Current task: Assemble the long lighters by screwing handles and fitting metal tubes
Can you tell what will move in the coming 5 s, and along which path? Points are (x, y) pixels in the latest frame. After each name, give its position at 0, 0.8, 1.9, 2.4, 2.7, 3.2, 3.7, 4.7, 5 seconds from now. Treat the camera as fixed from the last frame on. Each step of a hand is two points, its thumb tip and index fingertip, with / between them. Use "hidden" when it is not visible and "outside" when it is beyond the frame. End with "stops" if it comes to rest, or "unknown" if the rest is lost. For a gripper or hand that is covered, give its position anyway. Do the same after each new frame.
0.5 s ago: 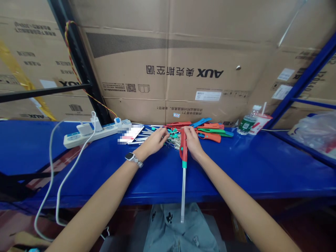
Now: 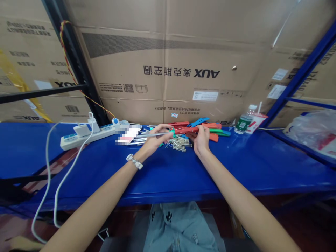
red long lighter: (184, 131) (179, 158) (184, 165) (183, 165) (183, 164) (187, 155) (186, 147) (174, 136) (175, 135)
small green plastic collar: (173, 132) (169, 134) (154, 120) (156, 116) (153, 115) (156, 134) (158, 131) hidden hidden
silver metal tube: (155, 134) (160, 120) (162, 131) (166, 133) (163, 130) (171, 121) (168, 116) (152, 119) (151, 128)
left hand: (173, 135)/(172, 130) (167, 124)/(166, 132) (153, 107)/(155, 115) (156, 110)/(157, 120) (152, 108)/(151, 118) (157, 136)/(156, 135) (163, 130)/(164, 128) (168, 126)/(168, 130) (164, 124)/(165, 127)
right hand: (196, 125)/(199, 127) (166, 136)/(166, 142) (166, 136)/(165, 146) (166, 136)/(167, 145) (165, 137)/(167, 146) (174, 129)/(173, 137) (171, 126)/(170, 131) (168, 133)/(167, 133) (169, 125)/(166, 127)

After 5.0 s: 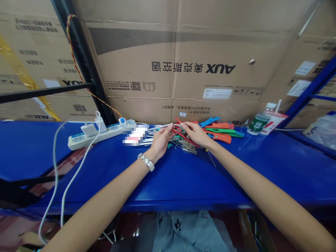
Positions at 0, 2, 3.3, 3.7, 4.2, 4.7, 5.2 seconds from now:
red long lighter: (185, 136) (181, 122) (191, 118) (189, 121) (181, 122) stops
red long lighter: hidden hidden hidden hidden (178, 123) (182, 118) (180, 112)
red lighter handle half shell: hidden (165, 143) (186, 119) (187, 122) hidden hidden hidden
left hand: (174, 124)/(175, 127) (153, 112)/(158, 122) (182, 109)/(180, 110) (166, 123)/(167, 123) (166, 124)/(168, 126) (162, 114)/(164, 117) (159, 111)/(162, 112)
right hand: (179, 125)/(175, 127) (178, 128)/(172, 120) (192, 124)/(187, 113) (196, 122)/(191, 118) (185, 125)/(180, 119) (188, 124)/(184, 119) (186, 127)/(181, 122)

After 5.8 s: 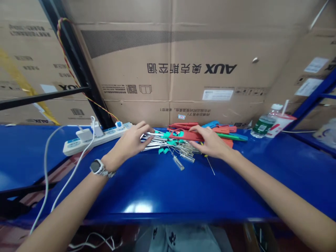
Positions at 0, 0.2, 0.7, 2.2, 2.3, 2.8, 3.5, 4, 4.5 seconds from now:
red long lighter: (183, 136) (179, 166) (176, 162) stops
black and yellow screwdriver: (207, 159) (207, 159) hidden (192, 134) (196, 135) (194, 139) stops
left hand: (153, 135)/(153, 135) (158, 168)/(159, 159) (172, 164)/(173, 162) (190, 164)/(188, 158) (189, 162)/(187, 157) (189, 166)/(186, 160) stops
right hand: (190, 142)/(189, 134) (189, 170)/(190, 164) (190, 164)/(189, 156) (191, 137)/(191, 134) (192, 138)/(193, 136) (188, 143)/(193, 140) (186, 147)/(189, 143) stops

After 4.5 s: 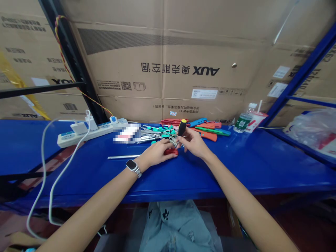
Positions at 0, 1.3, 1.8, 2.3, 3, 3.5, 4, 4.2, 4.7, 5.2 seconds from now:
black and yellow screwdriver: (182, 131) (181, 129) (181, 130) (178, 130) (177, 129) (178, 128) (179, 128) (179, 126) (175, 129) (175, 126)
left hand: (178, 155)/(175, 152) (184, 125)/(181, 122) (185, 127)/(183, 124) (183, 126)/(182, 125) (183, 127)/(181, 121) (182, 126)/(178, 123) (184, 128)/(178, 124) (181, 126)/(183, 120) (180, 124)/(180, 122) (182, 125)/(180, 119)

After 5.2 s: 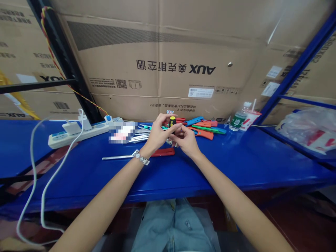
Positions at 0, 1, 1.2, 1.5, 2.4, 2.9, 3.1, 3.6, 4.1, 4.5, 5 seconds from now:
red long lighter: (159, 153) (159, 153) (159, 153) (159, 153) (159, 153) (159, 153) (159, 153) (164, 153) (167, 147) (159, 149) (158, 151)
black and yellow screwdriver: (172, 126) (174, 127) (175, 127) (175, 127) (176, 126) (179, 127) (187, 126) (187, 145) (185, 144) hidden hidden
left hand: (179, 124)/(176, 118) (179, 125)/(176, 119) (178, 124)/(177, 122) (178, 124)/(178, 120) (176, 123)/(175, 119) (173, 128)/(173, 130) (173, 144)/(174, 145) (173, 148)/(173, 150) (175, 141)/(174, 144) (169, 137)/(168, 140) (160, 139)/(162, 143)
right hand: (168, 135)/(175, 135) (169, 135)/(173, 136) (169, 136)/(171, 135) (170, 136)/(172, 137) (171, 134)/(172, 137) (175, 131)/(175, 131) (182, 129)/(185, 134) (185, 145)/(189, 149) (174, 144)/(176, 139) (168, 154)/(170, 148) (166, 156)/(168, 149)

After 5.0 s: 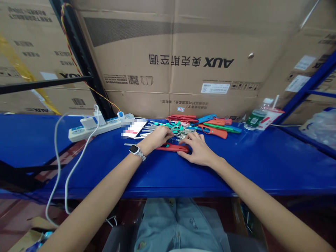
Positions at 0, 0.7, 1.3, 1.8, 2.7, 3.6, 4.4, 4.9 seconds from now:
red long lighter: (170, 148) (168, 142) (183, 149) (188, 157) (192, 156) (190, 157) (188, 156) (192, 160)
left hand: (171, 136)/(173, 139) (152, 114)/(152, 113) (166, 115)/(168, 120) (173, 120)/(173, 125) stops
right hand: (178, 153)/(179, 146) (169, 146)/(174, 141) (171, 131)/(167, 137) (173, 130)/(173, 138) (173, 128)/(174, 138) (172, 129)/(173, 140) (170, 132)/(169, 142) (171, 128)/(173, 141)

